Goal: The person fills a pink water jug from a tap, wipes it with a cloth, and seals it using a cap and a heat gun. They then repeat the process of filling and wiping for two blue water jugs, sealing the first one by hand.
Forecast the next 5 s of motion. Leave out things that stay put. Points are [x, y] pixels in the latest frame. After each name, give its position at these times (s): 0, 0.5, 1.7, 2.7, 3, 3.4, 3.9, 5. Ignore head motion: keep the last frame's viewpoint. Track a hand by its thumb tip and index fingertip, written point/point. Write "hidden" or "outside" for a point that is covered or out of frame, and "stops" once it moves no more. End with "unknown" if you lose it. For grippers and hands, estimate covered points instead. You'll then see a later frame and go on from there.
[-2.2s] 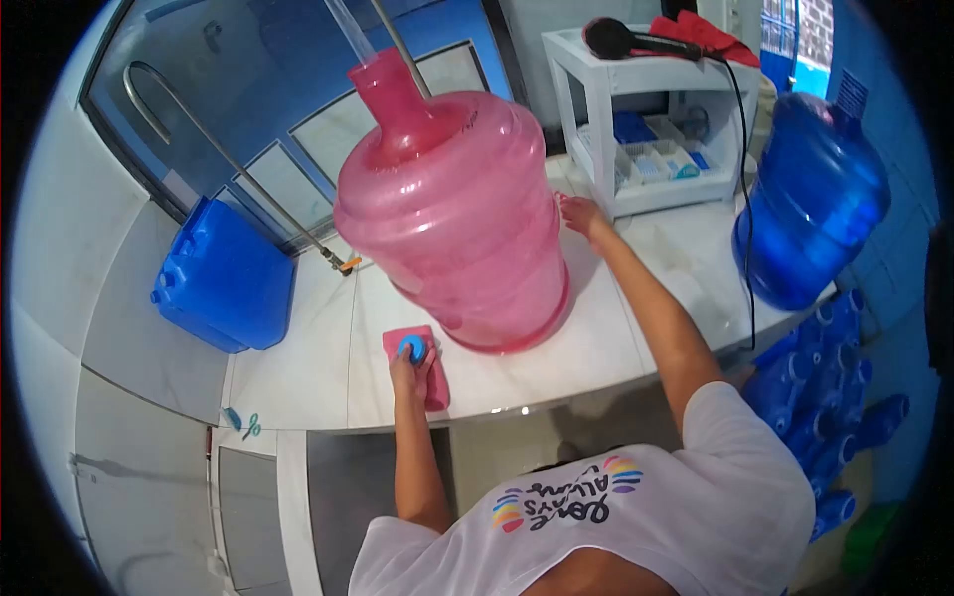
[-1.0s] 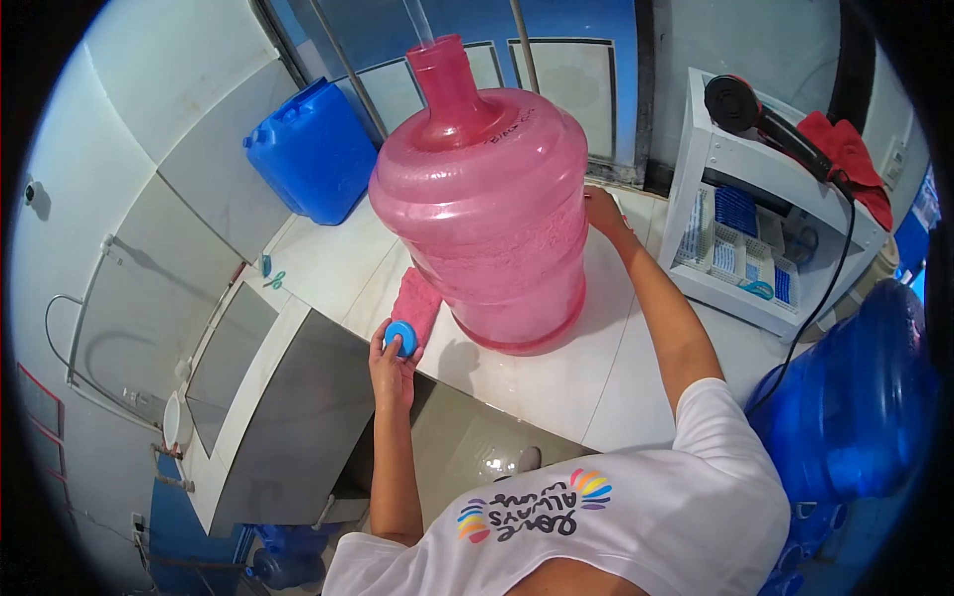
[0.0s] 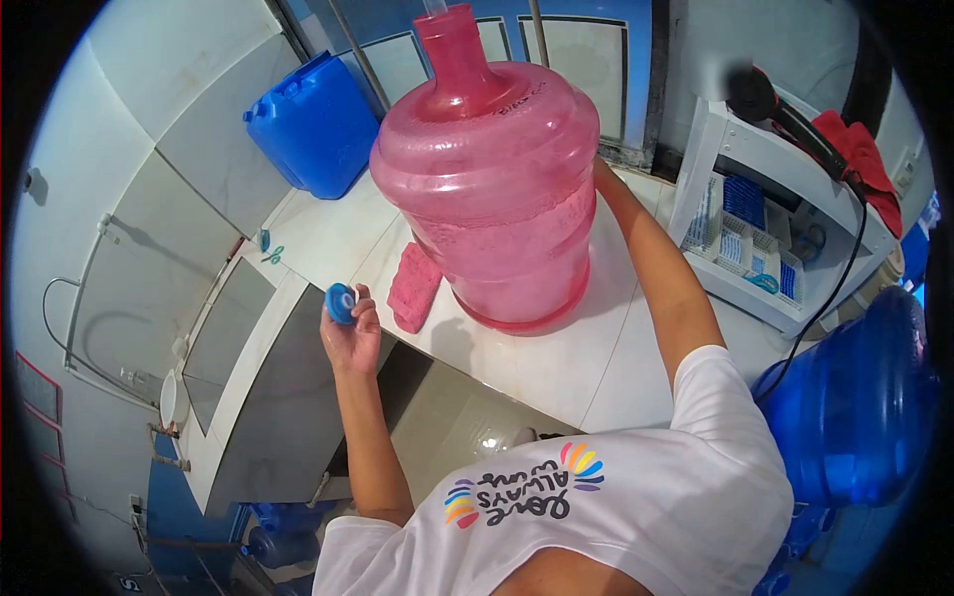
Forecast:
blue jug cap: [341, 304] [380, 298] [289, 167] [373, 52] stops
left hand: [341, 295]/[354, 288] [364, 289]/[385, 290] [265, 172]/[300, 151] [343, 47]/[386, 41] [344, 46]/[389, 41] [341, 48]/[384, 42] stops
right hand: [552, 163]/[551, 154] [567, 173]/[563, 162] [561, 165]/[555, 161] [581, 180]/[575, 172] [559, 159]/[554, 154] [550, 169]/[546, 156] [601, 192]/[581, 176] unknown

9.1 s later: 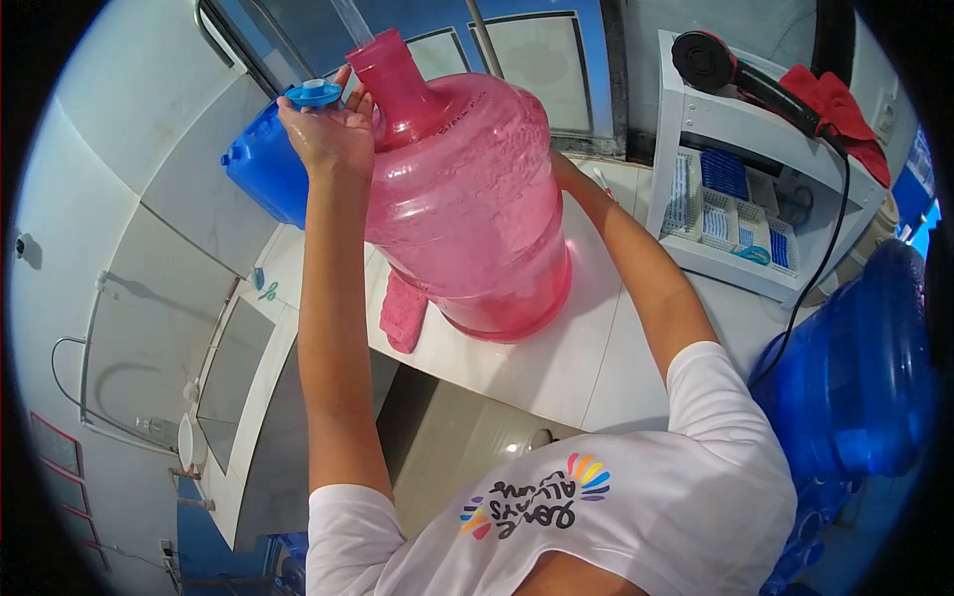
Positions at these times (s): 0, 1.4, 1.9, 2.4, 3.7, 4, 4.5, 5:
blue jug cap: [313, 94] [314, 93] [314, 93] [301, 76] [285, 125] [310, 80] [332, 42] [370, 41]
left hand: [282, 101]/[328, 78] [282, 101]/[327, 78] [283, 100]/[329, 78] [269, 78]/[321, 67] [254, 120]/[295, 116] [281, 69]/[320, 71] [308, 29]/[343, 37] [355, 27]/[379, 28]
right hand: [518, 170]/[512, 158] [532, 174]/[528, 162] [528, 170]/[525, 163] [570, 198]/[567, 179] [541, 169]/[541, 168] [544, 173]/[544, 172] [573, 202]/[568, 183] [383, 52]/[368, 25]

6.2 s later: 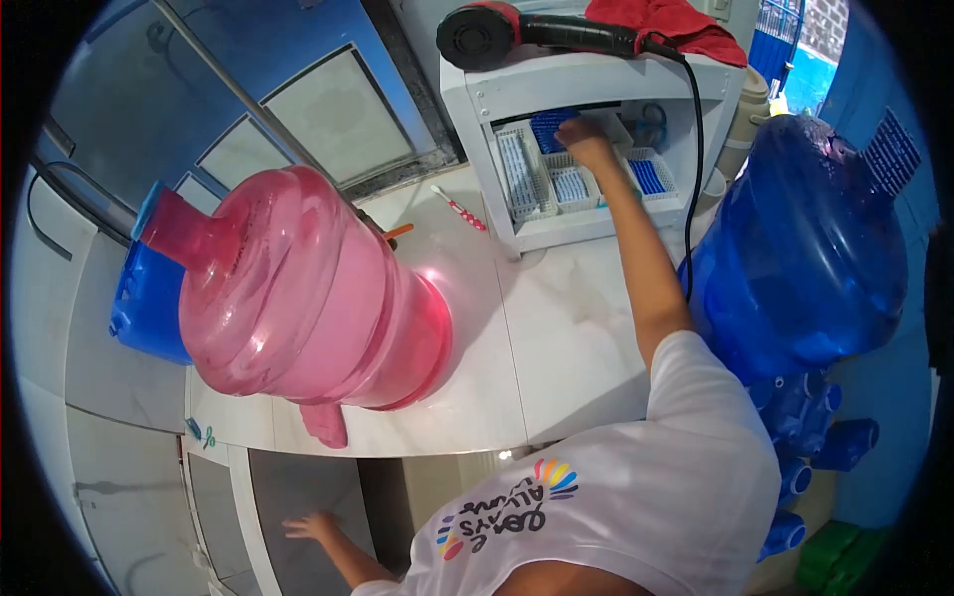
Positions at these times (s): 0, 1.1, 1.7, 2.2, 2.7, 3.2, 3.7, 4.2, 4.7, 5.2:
blue printed shrink seal: [555, 128] [314, 255] [120, 217] [119, 232] [121, 225] [129, 207] [117, 204] [132, 199] [157, 223] [160, 213]
red and black heat gun: [529, 33] [529, 33] [529, 33] [495, 31] [502, 39] [502, 39] [502, 39] [502, 39] [484, 38] hidden
red cloth: [668, 22] [668, 22] [668, 22] [668, 22] [632, 9] [538, 17] [558, 28] outside [638, 81] [638, 81]
left hand: [329, 508]/[305, 508] [288, 297]/[308, 267] [106, 213]/[113, 216] [101, 225]/[119, 222] [108, 220]/[124, 213] [123, 200]/[139, 195] [129, 214]/[132, 198] [156, 216]/[152, 205] [178, 247]/[166, 221] [184, 218]/[176, 204]
right hand: [557, 135]/[561, 129] [363, 282]/[355, 182] [326, 64]/[316, 50] [527, 30]/[520, 7] [631, 24]/[648, 2] [531, 24]/[531, 7] outside outside [536, 46]/[535, 30] [286, 15]/outside

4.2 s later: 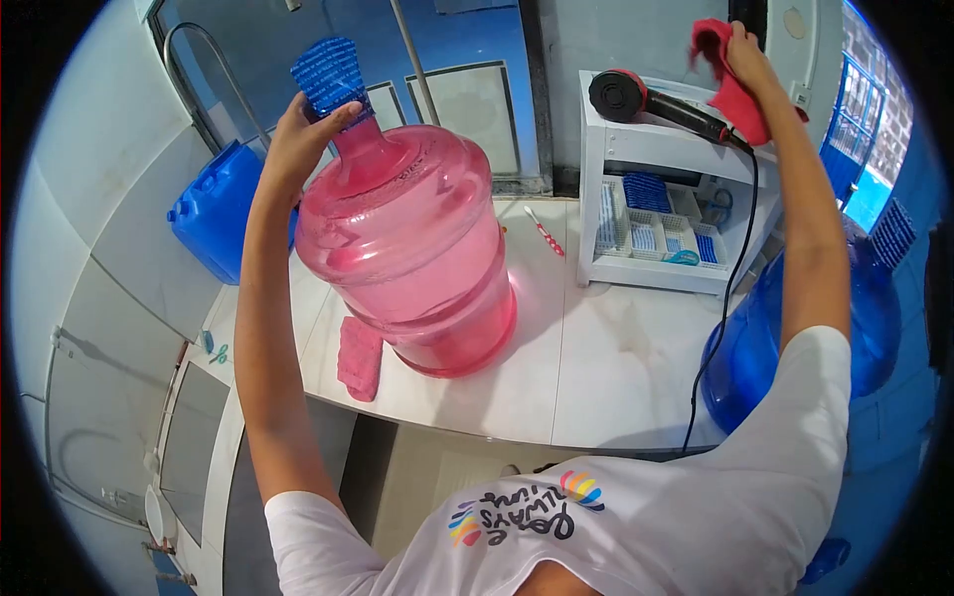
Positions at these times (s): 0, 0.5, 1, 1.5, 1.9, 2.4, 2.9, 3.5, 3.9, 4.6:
blue printed shrink seal: [331, 80] [344, 111] [345, 107] [349, 105] [350, 108] [348, 119] stops
red and black heat gun: [648, 103] [631, 98] [572, 18] [338, 39] [326, 40] [411, 43] [481, 90] [488, 155] [506, 171] [544, 133]
red cloth: [730, 82] [733, 134] stops
left hand: [359, 102]/[343, 96] [368, 134]/[348, 115] [379, 118]/[363, 107] [374, 114]/[332, 116] [374, 119]/[330, 120] [367, 130]/[361, 114] [362, 129]/[334, 113] [331, 167]/[337, 131] [312, 135]/[312, 131] [351, 37]/[346, 42]
right hand: [730, 36]/[734, 24] [657, 116]/[658, 103] [611, 51]/[600, 39] [521, 20]/[527, 33] [499, 19]/[511, 31] [545, 30]/[545, 37] [576, 104]/[561, 116] [556, 200]/[544, 184] [556, 222]/[545, 204] [567, 172]/[552, 174]

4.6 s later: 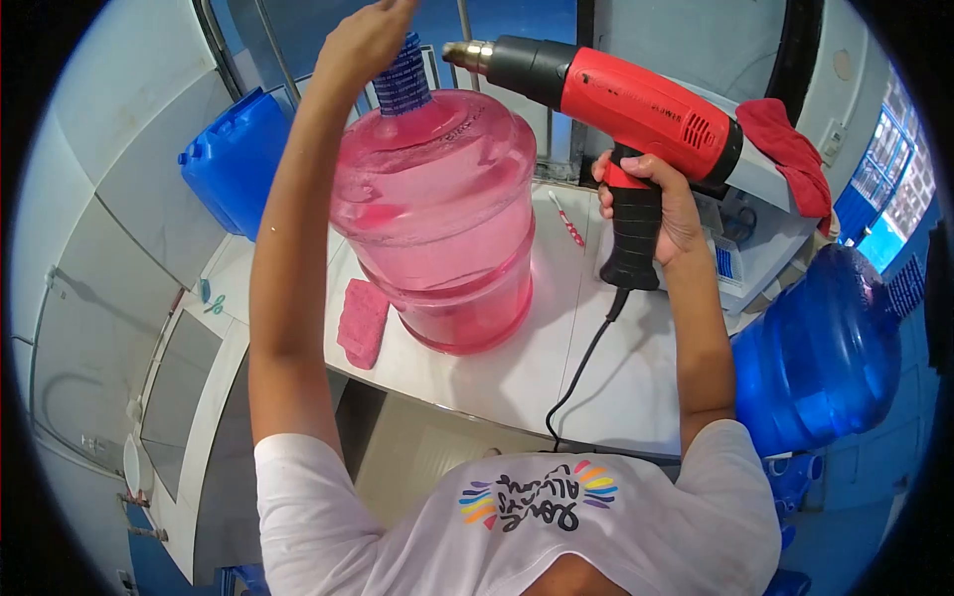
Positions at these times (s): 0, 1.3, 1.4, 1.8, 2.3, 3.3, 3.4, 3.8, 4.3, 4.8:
pink water jug: [441, 215] [441, 215] [441, 215] [441, 215] [441, 215] [419, 216] [422, 215] [502, 309] [439, 564] outside
blue printed shrink seal: [400, 77] [400, 78] [399, 70] [400, 77] [395, 71] [392, 76] [389, 83] [579, 327] outside outside
red and black heat gun: [626, 119] [639, 141] [636, 123] [634, 141] [741, 79] [723, 125] stops
left hand: outside [422, 32]/[437, 40] [414, 10]/[441, 17] [423, 26]/[431, 41] [341, 38]/[403, 46] [386, 238]/[401, 238] [403, 245]/[417, 242] [422, 245]/[452, 244] [409, 338]/[457, 331] [445, 560]/[442, 565]
right hand: [628, 164]/[610, 163] [646, 191]/[626, 187] [640, 174]/[620, 171] [637, 193]/[616, 184] [729, 100]/[728, 101] [361, 34]/[358, 51] [355, 42]/[351, 55] [632, 416]/[551, 314] outside outside

